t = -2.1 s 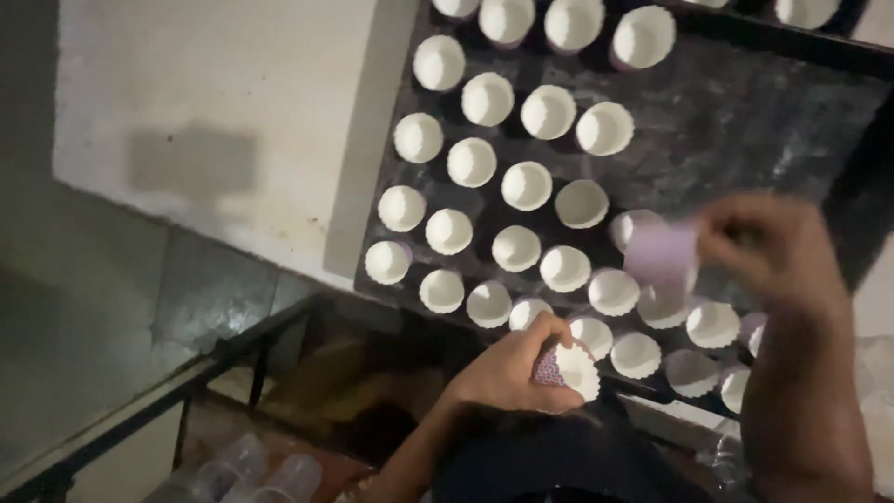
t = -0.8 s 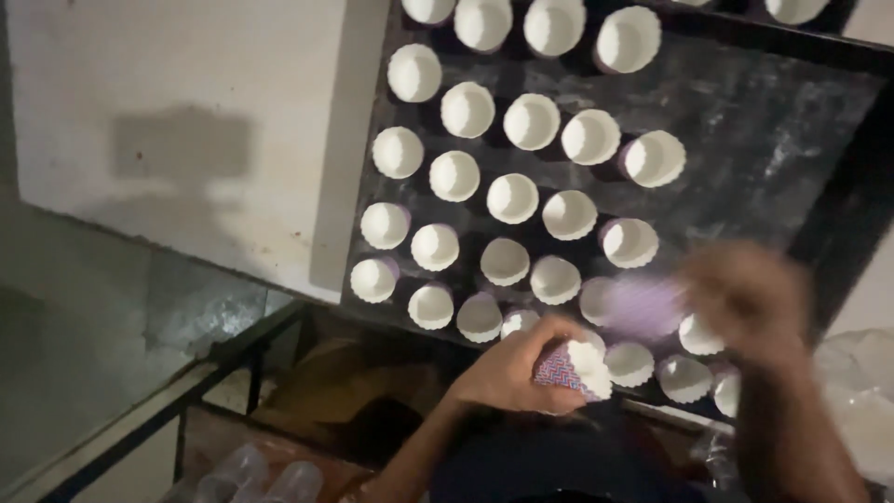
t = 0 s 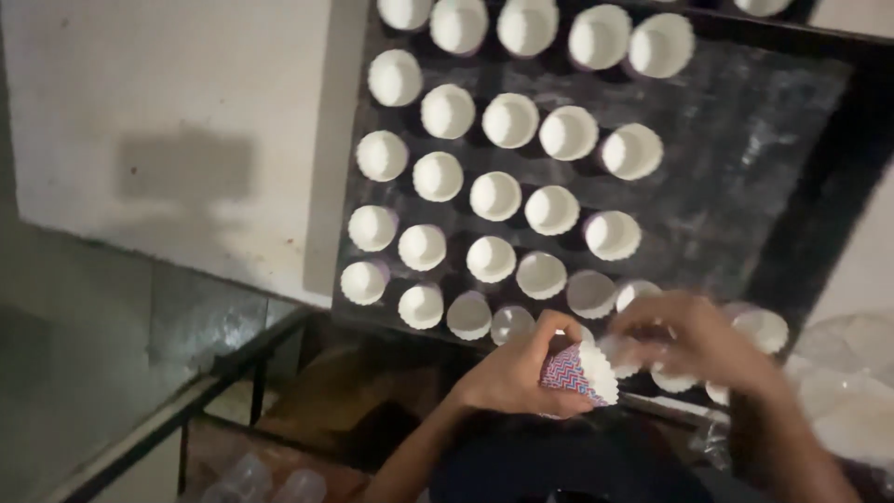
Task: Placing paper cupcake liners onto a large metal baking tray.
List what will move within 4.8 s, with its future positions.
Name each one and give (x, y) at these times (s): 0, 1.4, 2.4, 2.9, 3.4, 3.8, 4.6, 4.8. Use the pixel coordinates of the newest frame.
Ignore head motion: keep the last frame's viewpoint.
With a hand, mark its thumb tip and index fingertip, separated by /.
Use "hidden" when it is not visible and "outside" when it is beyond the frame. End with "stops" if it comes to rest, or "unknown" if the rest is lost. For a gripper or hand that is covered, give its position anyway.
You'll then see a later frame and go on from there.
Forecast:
stack of purple patterned cupcake liners: (578, 373) (592, 385) (582, 386) (563, 400) (578, 398) (592, 404) stops
purple paper cupcake liner: hidden hidden hidden (735, 302) (725, 271) stops
left hand: (583, 411)/(576, 335) (587, 424)/(595, 366) (575, 419)/(585, 355) (575, 423)/(595, 371) (583, 443)/(585, 360) (598, 448)/(596, 364) (591, 442)/(594, 363) (591, 446)/(595, 373)
right hand: (635, 351)/(622, 319) (627, 356)/(628, 341) (686, 228)/(715, 212) (750, 304)/(750, 282) (740, 290)/(759, 273) (601, 386)/(606, 373) (614, 386)/(609, 375) (611, 384)/(612, 366)

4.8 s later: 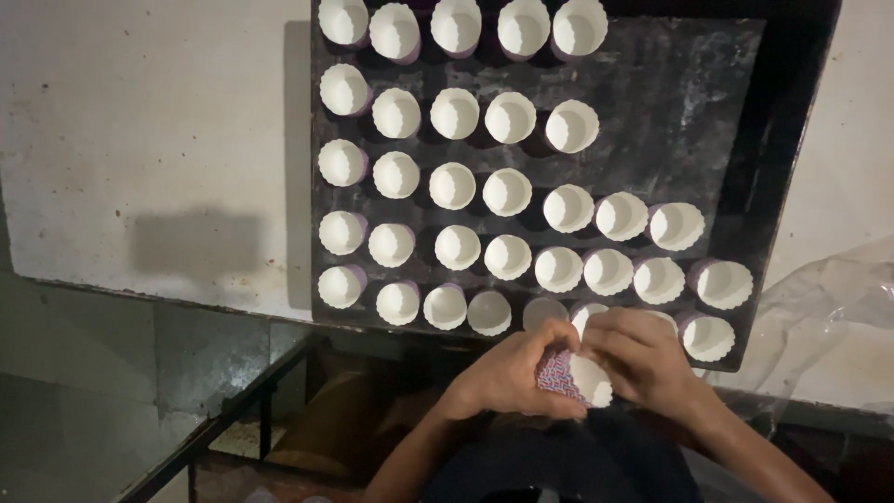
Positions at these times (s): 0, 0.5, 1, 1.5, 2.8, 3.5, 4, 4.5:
stack of purple patterned cupcake liners: (574, 377) (585, 393) (563, 382) (566, 383) (557, 363) (574, 360) (578, 347) (582, 346)
purple paper cupcake liner: hidden hidden (726, 286) (728, 228) hidden (731, 234) stops
purple paper cupcake liner: hidden hidden hidden hidden hidden hidden (667, 260) (761, 157)
left hand: (577, 419)/(576, 348) (577, 433)/(582, 360) (564, 427)/(562, 359) (568, 427)/(568, 353) (574, 402)/(561, 328) (595, 401)/(574, 303) (577, 391)/(568, 328) (582, 391)/(577, 322)
right hand: (591, 356)/(588, 338) (603, 363)/(603, 350) (779, 259)/(780, 258) (758, 219)/(763, 212) (655, 194)/(667, 182) (577, 341)/(574, 330) (699, 239)/(696, 218) (803, 156)/(808, 141)

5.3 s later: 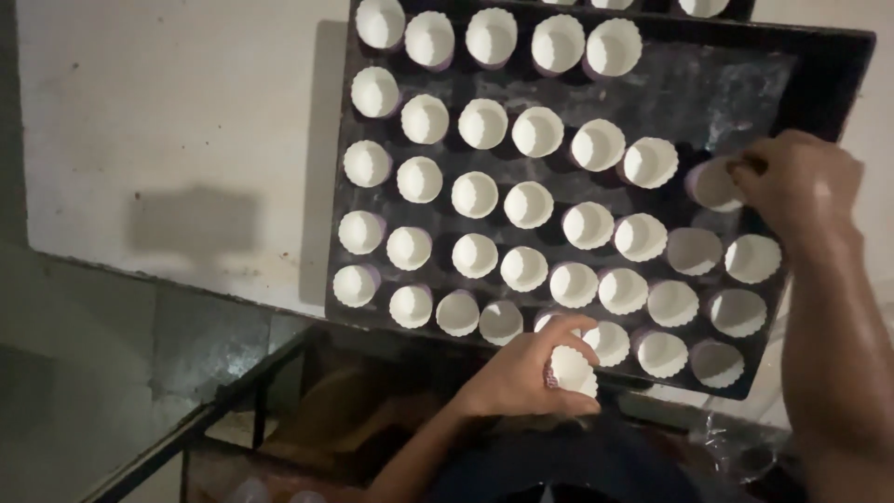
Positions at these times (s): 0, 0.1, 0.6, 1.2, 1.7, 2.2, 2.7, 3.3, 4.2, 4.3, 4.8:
stack of purple patterned cupcake liners: (570, 373) (573, 376) (585, 382) (581, 374) (561, 389) (562, 380) (582, 381) (591, 395) (582, 355) (585, 356) (574, 358)
purple paper cupcake liner: hidden hidden hidden hidden (690, 92) (668, 70) stops
left hand: (590, 415)/(590, 323) (591, 421)/(590, 323) (604, 426)/(586, 291) (595, 422)/(600, 319) (580, 426)/(589, 369) (584, 425)/(568, 305) (599, 425)/(570, 289) (611, 452)/(615, 306) (585, 397)/(589, 317) (588, 398)/(593, 318) (574, 390)/(568, 330)
right hand: (738, 175)/(754, 164) (727, 175)/(756, 163) (585, 362)/(585, 349) (606, 353)/(601, 339) (730, 86)/(732, 85) (730, 107)/(726, 93) (583, 365)/(578, 343) (601, 374)/(592, 356) (619, 330)/(614, 314) (615, 330)/(611, 313) (609, 335)/(615, 322)

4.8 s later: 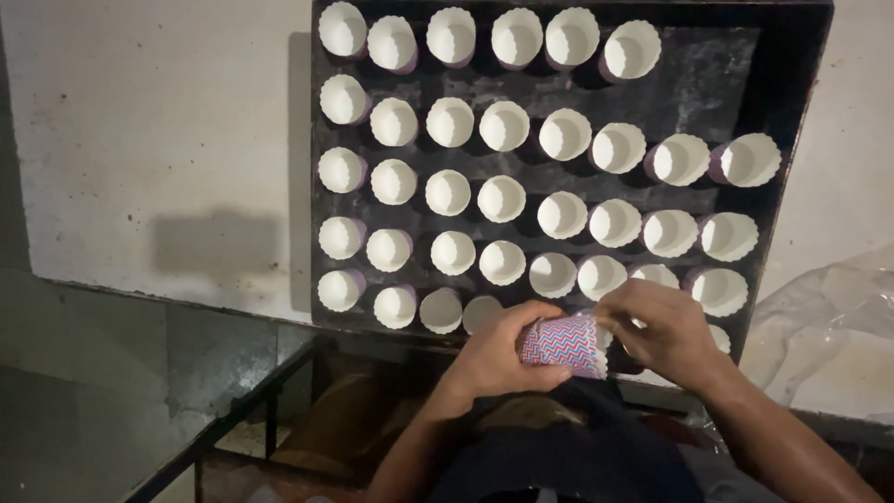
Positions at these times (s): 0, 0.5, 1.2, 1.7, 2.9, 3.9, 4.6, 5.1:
stack of purple patterned cupcake liners: (564, 345) (569, 350) (562, 349) (554, 360) (544, 354) (561, 330) (599, 362) (826, 306)
left hand: (564, 377)/(558, 317) (569, 383)/(566, 322) (561, 381)/(565, 324) (553, 390)/(559, 331) (550, 390)/(559, 322) (573, 351)/(574, 290) (579, 323)/(563, 266) (610, 315)/(595, 280)
right hand: (599, 320)/(604, 306) (607, 320)/(610, 308) (597, 331)/(594, 314) (604, 338)/(600, 321) (693, 231)/(684, 188) (773, 158)/(781, 136) (630, 419)/(622, 400) (800, 336)/(797, 319)

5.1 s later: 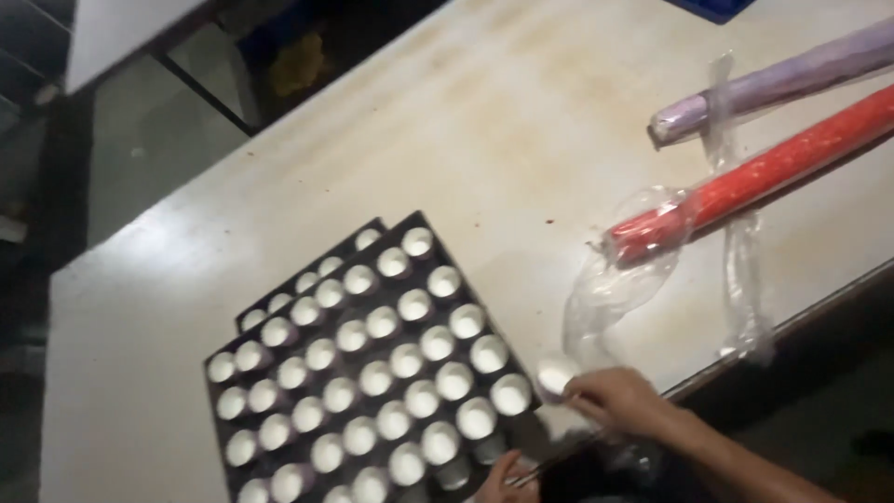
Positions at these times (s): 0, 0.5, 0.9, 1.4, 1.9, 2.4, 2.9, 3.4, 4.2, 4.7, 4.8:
stack of purple patterned cupcake liners: (556, 377) (543, 296) (519, 270) stops
empty clear plastic wrapper: (615, 300) (615, 300) (652, 315) (628, 329) (860, 237) outside hidden hidden hidden hidden hidden
long sleeve of purple cupcake liners: (789, 81) (789, 81) (789, 81) (789, 81) (789, 81) (789, 81) (800, 110) (740, 112) (712, 218) (734, 231) (733, 235)
long sleeve of red cupcake liners: (761, 175) (761, 175) (761, 175) (761, 175) (761, 175) (761, 175) (761, 175) (761, 175) (761, 175) (810, 210) (808, 214)
clear plastic tie strip: (735, 217) (735, 217) (735, 217) (735, 217) (735, 217) (700, 223) (695, 237) (687, 257) (709, 240) (717, 261) (711, 264)
left hand: (534, 475)/(511, 450) (617, 401)/(590, 370) (683, 432)/(682, 428) (645, 344)/(648, 344) (711, 277)/(706, 267) (709, 193)/(694, 186) (711, 203)/(677, 208) (732, 297)/(702, 302) (773, 287)/(717, 262) (701, 254)/(700, 247) (686, 256)/(682, 247)
right hand: (573, 406)/(568, 395) (565, 318)/(562, 318) (608, 304)/(596, 289) (674, 400)/(654, 315) unknown

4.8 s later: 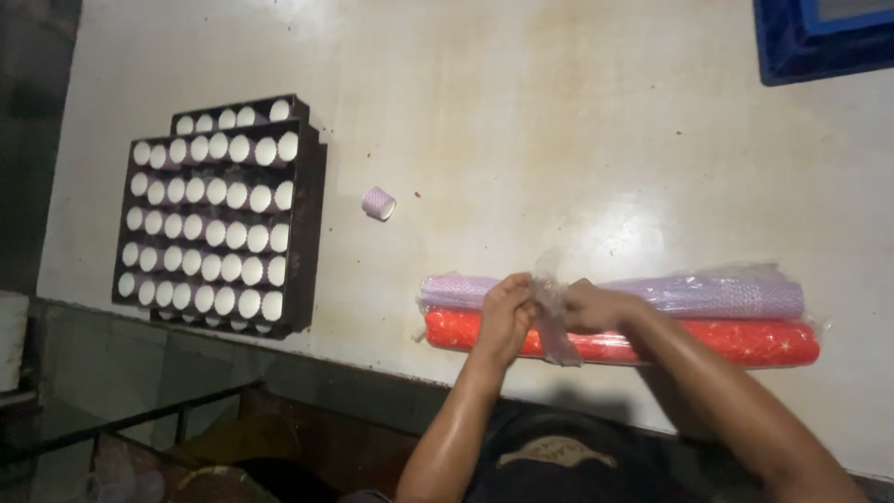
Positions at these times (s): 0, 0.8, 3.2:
long sleeve of purple cupcake liners: (612, 296) (597, 295) outside
long sleeve of red cupcake liners: (622, 340) (596, 330) outside
clear plastic tie strip: (552, 310) (553, 322) outside
left hand: (525, 290)/(529, 280) (538, 318)/(542, 304) unknown
right hand: (559, 322)/(552, 317) (567, 343)/(545, 319) outside

